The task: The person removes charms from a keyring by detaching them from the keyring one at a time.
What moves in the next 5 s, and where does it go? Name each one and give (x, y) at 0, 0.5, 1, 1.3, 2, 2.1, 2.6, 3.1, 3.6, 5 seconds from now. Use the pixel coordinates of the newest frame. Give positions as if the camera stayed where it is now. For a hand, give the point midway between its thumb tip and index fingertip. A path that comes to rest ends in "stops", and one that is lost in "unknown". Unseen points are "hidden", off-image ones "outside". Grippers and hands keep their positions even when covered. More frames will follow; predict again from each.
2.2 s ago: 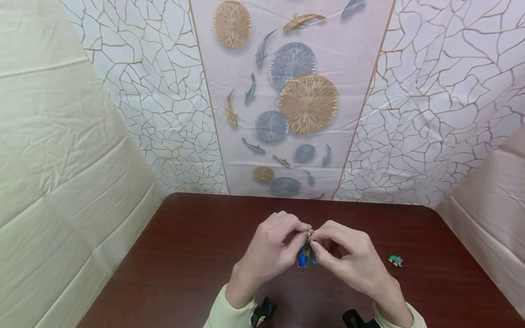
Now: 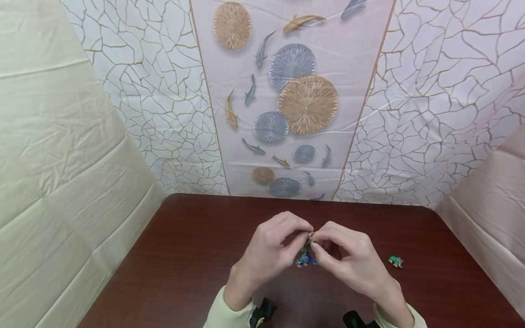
metal keyring with key and charms: (308, 247) (307, 245) (297, 239) (298, 239) (301, 242) stops
blue shark charm: (313, 261) (314, 259) (317, 259) (328, 254) (350, 256) (352, 258) (360, 262) (365, 265) (366, 263) hidden
gray and yellow fish charm: hidden hidden (296, 244) (299, 245) (303, 247) stops
round blue and gray charm: (304, 260) (304, 261) (297, 251) (296, 253) (300, 256) stops
left hand: (314, 230) (310, 229) (301, 225) (301, 223) (304, 225) (305, 226) stops
right hand: (317, 244) (316, 244) (317, 245) (328, 240) (348, 243) (350, 244) (356, 249) (362, 253) (362, 250) (341, 243)

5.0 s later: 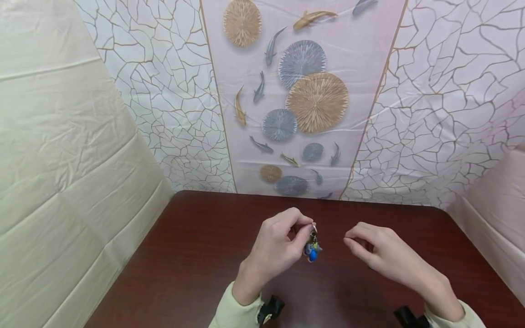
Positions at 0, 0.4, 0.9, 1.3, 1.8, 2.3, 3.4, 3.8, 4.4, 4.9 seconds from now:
metal keyring with key and charms: (313, 242) (314, 242) (313, 242) (313, 242) (316, 243) (317, 244) (318, 254) stops
gray and yellow fish charm: (316, 247) (317, 246) (315, 246) (317, 249) (320, 253) (318, 262) (324, 273) (323, 273) (324, 276) (324, 271)
round blue and gray charm: (313, 255) (314, 256) (313, 255) (312, 256) (313, 255) (314, 253) (317, 266) (317, 268) stops
left hand: (318, 225) (319, 225) (317, 225) (318, 225) (319, 227) (320, 229) (320, 240) (320, 243) stops
right hand: (350, 243) (342, 248) (327, 248) (320, 245) (324, 245) (324, 248) (323, 255) (323, 258) (324, 261) (327, 255)

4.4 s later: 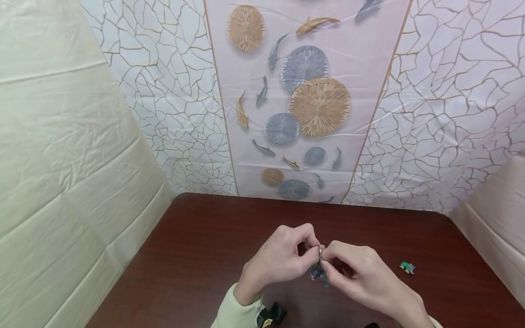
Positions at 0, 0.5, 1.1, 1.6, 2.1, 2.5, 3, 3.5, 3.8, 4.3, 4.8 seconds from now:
metal keyring with key and charms: (319, 261) (319, 258) (318, 257) (314, 255) (318, 255) (317, 252) (322, 252) (322, 252) (321, 252) (324, 254) (315, 247)
gray and yellow fish charm: (326, 280) (326, 275) (326, 272) (324, 276) (330, 273) (328, 275) (333, 272) (333, 272) (334, 272) (334, 271) (329, 273)
round blue and gray charm: (317, 273) (315, 272) (315, 269) (313, 265) (316, 267) (316, 264) (322, 265) (321, 265) (321, 267) (326, 270) (312, 258)
left hand: (321, 250) (320, 249) (326, 243) (318, 242) (323, 243) (323, 239) (322, 240) (329, 239) (325, 238) (330, 239) (318, 232)
right hand: (326, 265) (329, 259) (325, 255) (321, 257) (325, 253) (326, 255) (330, 251) (330, 251) (331, 251) (332, 250) (328, 256)

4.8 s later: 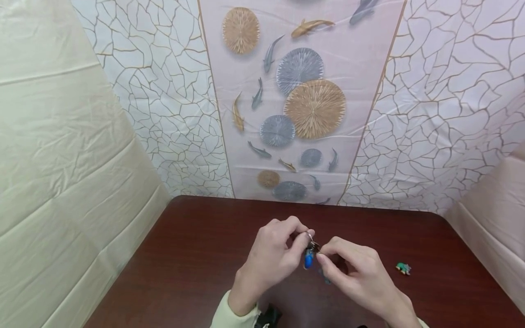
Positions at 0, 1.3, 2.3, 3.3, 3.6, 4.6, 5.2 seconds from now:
metal keyring with key and charms: (311, 250) (293, 238) (293, 237) (295, 239) (298, 241) (306, 246) (307, 246)
gray and yellow fish charm: (325, 276) (377, 273) (402, 291) (394, 288) (394, 288) hidden hidden
round blue and gray charm: (308, 261) (294, 249) (295, 247) (295, 250) (299, 251) (305, 257) (307, 257)
left hand: (314, 234) (298, 223) (296, 221) (301, 224) (304, 226) (308, 235) (309, 237)
right hand: (324, 259) (370, 256) (395, 276) (393, 261) (381, 258) (335, 255) (315, 252)

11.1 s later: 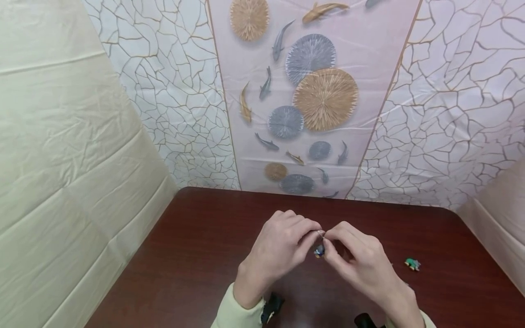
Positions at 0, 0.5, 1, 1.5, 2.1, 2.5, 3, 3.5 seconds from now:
metal keyring with key and charms: (321, 240) (320, 240) (324, 241) (327, 240) (311, 227) (297, 237) (269, 250) (249, 254)
round blue and gray charm: (319, 251) (321, 251) (324, 252) (327, 251) (333, 252) (349, 258) (366, 272) (366, 280)
left hand: (324, 231) (322, 232) (326, 231) (329, 231) (315, 223) (303, 233) (278, 240) (262, 244)
right hand: (329, 241) (330, 241) (335, 242) (338, 242) (344, 244) (354, 249) (368, 261) (371, 272)

